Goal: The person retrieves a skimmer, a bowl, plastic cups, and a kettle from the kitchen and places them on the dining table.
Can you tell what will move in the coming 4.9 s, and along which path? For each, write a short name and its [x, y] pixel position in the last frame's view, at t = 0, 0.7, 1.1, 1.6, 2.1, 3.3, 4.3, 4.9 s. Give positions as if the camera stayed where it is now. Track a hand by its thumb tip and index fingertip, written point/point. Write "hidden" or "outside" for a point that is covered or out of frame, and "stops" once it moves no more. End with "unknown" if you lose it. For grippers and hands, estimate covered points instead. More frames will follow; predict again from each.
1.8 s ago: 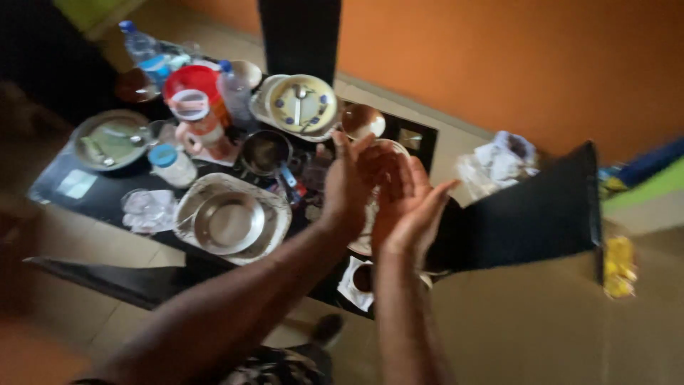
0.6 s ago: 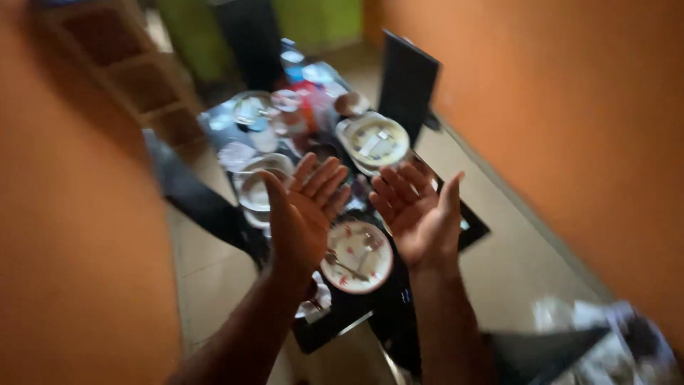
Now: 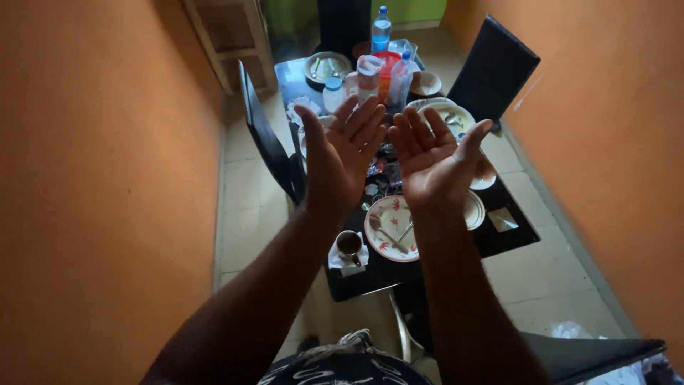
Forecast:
left hand: [297, 113]/[358, 95] [294, 117]/[352, 104] [288, 123]/[345, 112] [319, 165]/[342, 145] [206, 346]/[220, 295] unknown
right hand: [491, 127]/[428, 111] [473, 144]/[421, 125] [468, 140]/[414, 124] [474, 172]/[411, 150] [336, 249]/[280, 259] outside outside outside

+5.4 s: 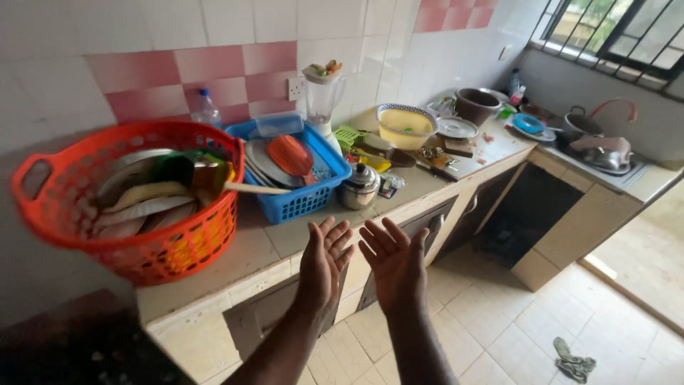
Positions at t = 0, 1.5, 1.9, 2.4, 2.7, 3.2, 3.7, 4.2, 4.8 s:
small steel kettle with black handle: [360, 187] [295, 208] [344, 186] [514, 236] outside hidden hidden hidden hidden
left hand: [311, 226]/[334, 217] [278, 235]/[291, 233] [318, 200]/[335, 201] [480, 216]/[522, 247] [533, 374]/outside outside unknown
right hand: [427, 233]/[381, 219] [294, 184]/[301, 183] [343, 156]/[350, 166] [550, 194]/[534, 213] outside unknown

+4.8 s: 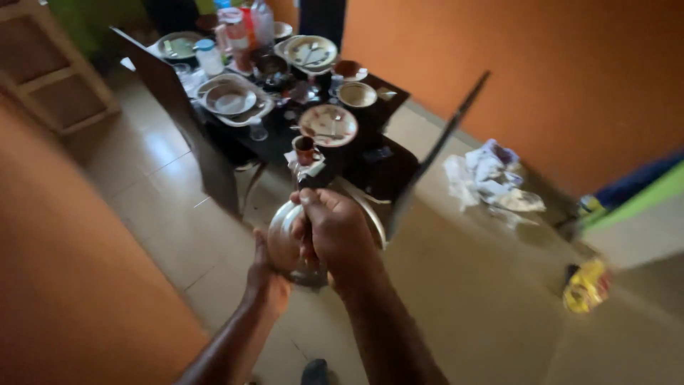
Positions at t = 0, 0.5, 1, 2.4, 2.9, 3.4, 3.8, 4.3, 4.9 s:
small steel kettle with black handle: [300, 242] [290, 151] [310, 122] [303, 136] [301, 140] [273, 98] stops
left hand: [255, 232]/[290, 231] [254, 155]/[284, 164] [284, 127]/[295, 141] [298, 151]/[295, 161] [292, 152]/[293, 161] [248, 67]/[260, 76] outside outside [143, 133]/[163, 94]
right hand: [309, 189]/[294, 200] [297, 108]/[287, 116] [315, 90]/[309, 94] [312, 125]/[306, 132] [311, 129]/[304, 134] [301, 67]/[295, 78] outside outside [272, 42]/[216, 60]

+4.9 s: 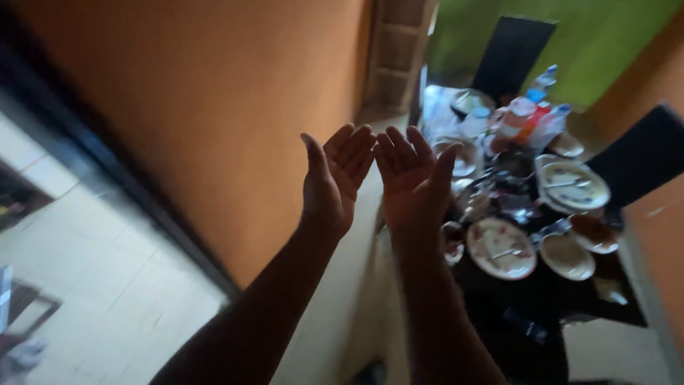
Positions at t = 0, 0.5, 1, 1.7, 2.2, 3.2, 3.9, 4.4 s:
left hand: [302, 138]/[352, 125] [257, 185]/[322, 160] [372, 186]/[431, 166] [436, 206]/[491, 185] [426, 198]/[488, 178] [466, 97]/[547, 50] [498, 81]/[591, 20] [424, 225]/[482, 202]
right hand: [461, 148]/[410, 129] [443, 194]/[385, 164] [579, 223]/[502, 181] [653, 246]/[571, 202] [656, 249]/[569, 196] outside/[653, 71] outside [633, 284]/[546, 222]

